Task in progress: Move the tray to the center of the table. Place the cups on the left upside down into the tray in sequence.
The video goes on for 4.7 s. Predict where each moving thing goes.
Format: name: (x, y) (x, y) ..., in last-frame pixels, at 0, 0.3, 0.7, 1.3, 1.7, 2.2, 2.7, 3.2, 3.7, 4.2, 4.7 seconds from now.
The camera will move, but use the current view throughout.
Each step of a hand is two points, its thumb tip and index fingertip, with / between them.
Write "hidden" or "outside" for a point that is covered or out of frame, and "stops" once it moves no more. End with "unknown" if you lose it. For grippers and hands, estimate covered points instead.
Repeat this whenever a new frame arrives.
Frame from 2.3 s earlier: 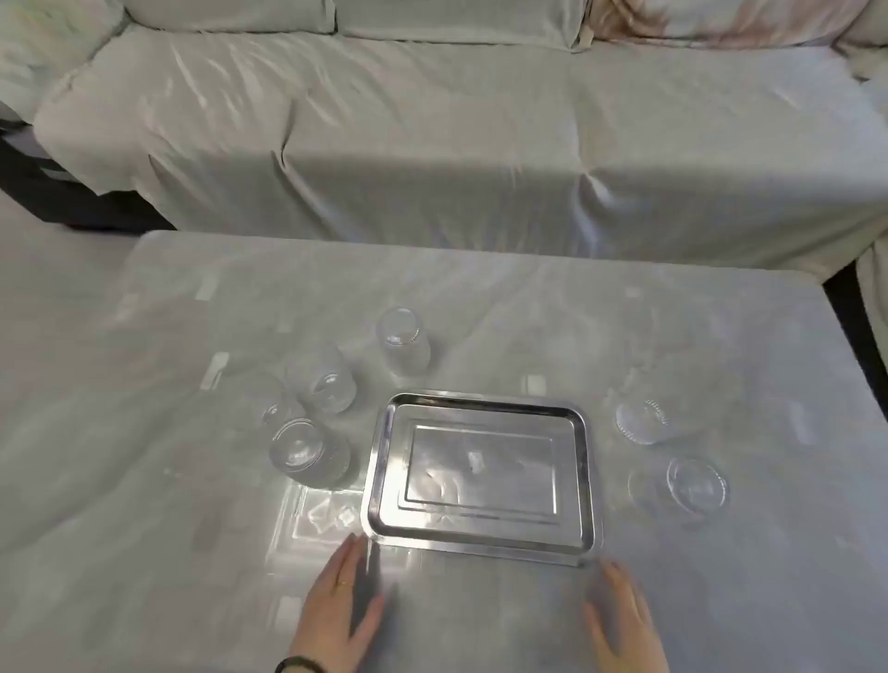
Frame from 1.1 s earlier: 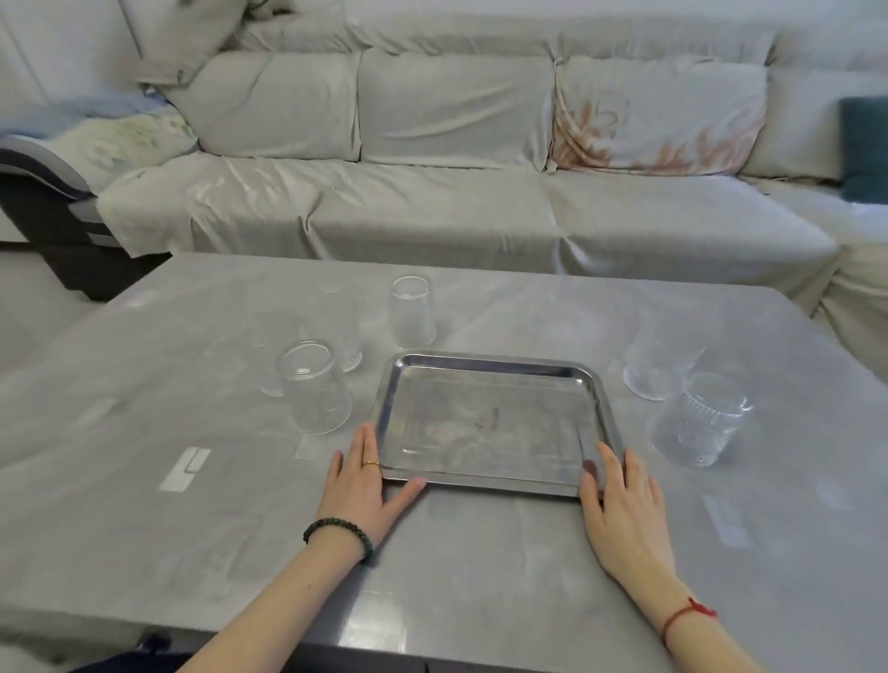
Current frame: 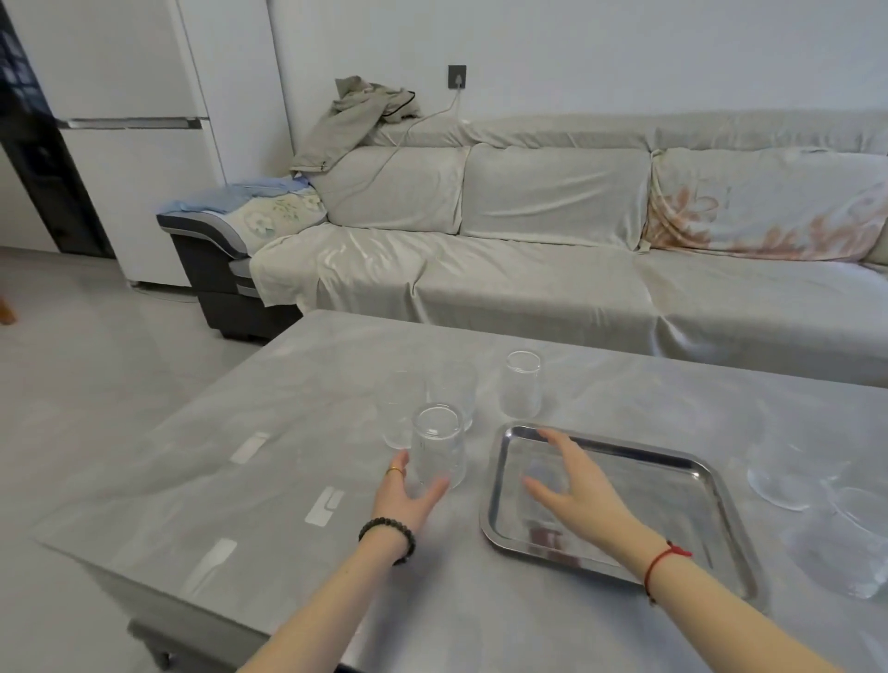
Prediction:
ribbed clear glass cup: (438, 444) (440, 436) (439, 434) (543, 434) stops
ribbed clear glass cup: (402, 409) (402, 409) (402, 409) (402, 409) (402, 409) (402, 409) (396, 421) (510, 469) (632, 475) (615, 456) (611, 452)
left hand: (450, 478)/(409, 448) (463, 463)/(419, 425) (470, 446)/(428, 420) (560, 445)/(533, 411) (553, 453)/(530, 415) (414, 419)/(361, 387) (416, 414)/(371, 404) (482, 450)/(502, 485) (626, 492)/(595, 447) (620, 488)/(583, 440) (629, 495)/(582, 447)
right hand: (522, 478)/(533, 426) (447, 473)/(464, 423) (432, 470)/(449, 411) (535, 462)/(554, 412) (530, 466)/(552, 416) (499, 488)/(509, 470) (429, 469)/(447, 440) (492, 493)/(523, 466) (608, 490)/(638, 448) (596, 463)/(634, 421) (608, 484)/(632, 457)

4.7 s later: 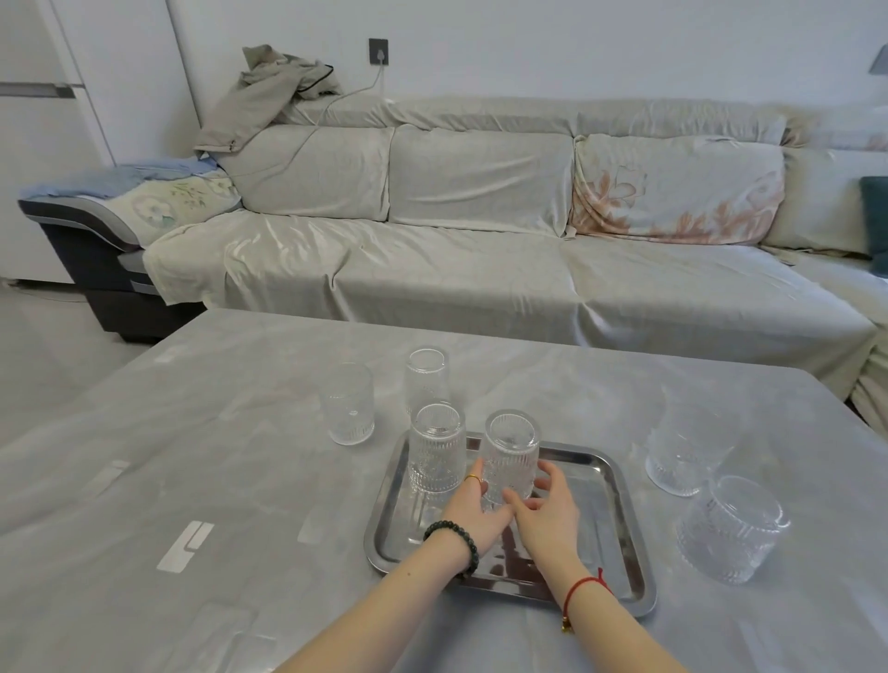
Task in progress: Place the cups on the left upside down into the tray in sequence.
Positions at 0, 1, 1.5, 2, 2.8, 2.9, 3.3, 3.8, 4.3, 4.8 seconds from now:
ribbed clear glass cup: (347, 404) (347, 404) (340, 407) (399, 464) (594, 478) (589, 471) (588, 459) (579, 461) stops
ribbed clear glass cup: (427, 379) (427, 379) (427, 379) (427, 379) (427, 379) (427, 379) (427, 379) (427, 379) (432, 376) (343, 362)
left hand: (522, 501)/(481, 450) (354, 411)/(305, 384) (364, 404)/(320, 393) (365, 430)/(417, 457) (577, 499)/(563, 457) (576, 513)/(558, 455) (588, 514)/(556, 447) (428, 346)/(426, 333) (452, 379)/(417, 348) (389, 374)/(344, 330)
right hand: (506, 488)/(532, 456) (361, 479)/(373, 443) (343, 464)/(363, 428) (362, 501)/(411, 446) (564, 476)/(609, 436) (558, 469)/(599, 427) (559, 461)/(605, 424) (564, 424)/(595, 386) (560, 455)/(587, 410) (531, 495)/(551, 440)

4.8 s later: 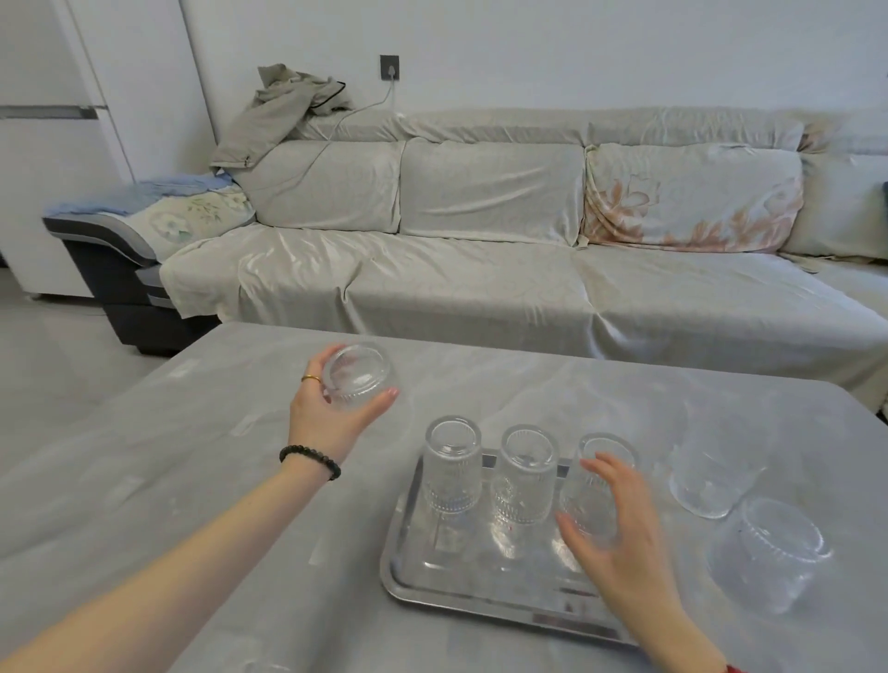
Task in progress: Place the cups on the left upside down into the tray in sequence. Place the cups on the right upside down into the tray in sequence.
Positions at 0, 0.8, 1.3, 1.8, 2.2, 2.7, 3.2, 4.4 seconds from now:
ribbed clear glass cup: (357, 380) (443, 517) (441, 526) stops
ribbed clear glass cup: (769, 554) (769, 554) (769, 554) (779, 545) (761, 529) (553, 542) (529, 541) (527, 543)
left hand: (404, 393)/(358, 347) (479, 536)/(436, 462) (557, 578)/(535, 486) (780, 582)/(739, 504) (758, 576)/(723, 488) (549, 585)/(518, 502) (501, 585)/(502, 524) (412, 563)/(390, 505)
right hand: (551, 519)/(572, 461) (430, 561)/(469, 490) (515, 559)/(528, 502) (755, 561)/(824, 513) (721, 548)/(773, 507) (527, 569)/(569, 508) (499, 565)/(546, 492) (687, 496)/(735, 465)

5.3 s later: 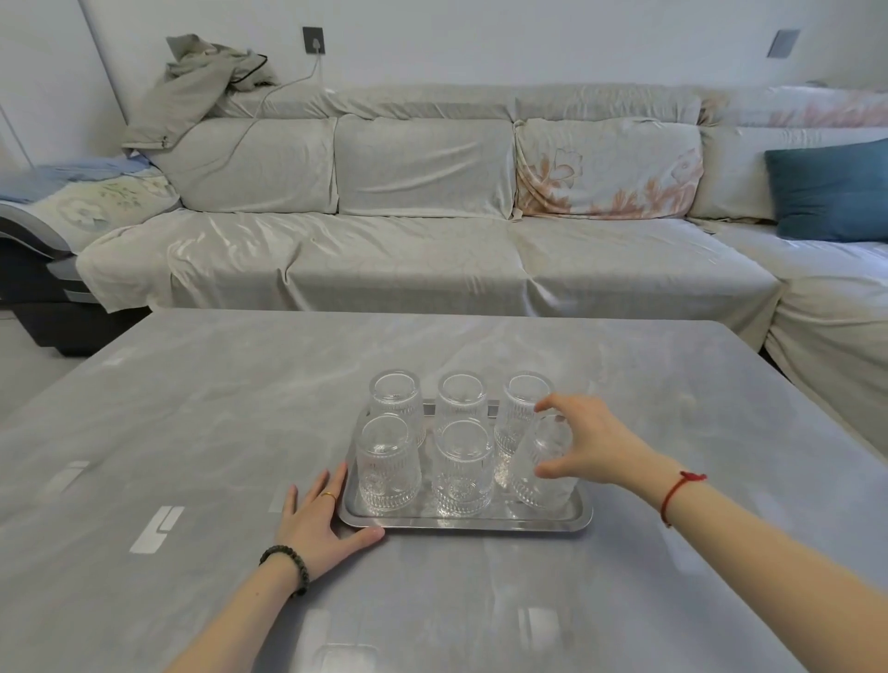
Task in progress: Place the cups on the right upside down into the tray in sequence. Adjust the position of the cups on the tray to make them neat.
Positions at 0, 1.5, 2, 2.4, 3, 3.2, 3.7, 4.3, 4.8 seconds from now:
left hand: (385, 529)/(344, 453) (411, 399)/(382, 374) (394, 437)/(359, 409) (407, 482)/(378, 425) (413, 477)/(380, 426) (411, 478)/(380, 429) (395, 493)/(362, 428) (387, 524)/(360, 455) (385, 525)/(360, 461)
right hand: (533, 471)/(530, 406) (454, 403)/(470, 363) (526, 412)/(538, 376) (522, 395)/(541, 357) (446, 488)/(492, 441) (446, 481)/(491, 438) (515, 470)/(549, 421) (510, 488)/(562, 434) (548, 544)/(593, 464)

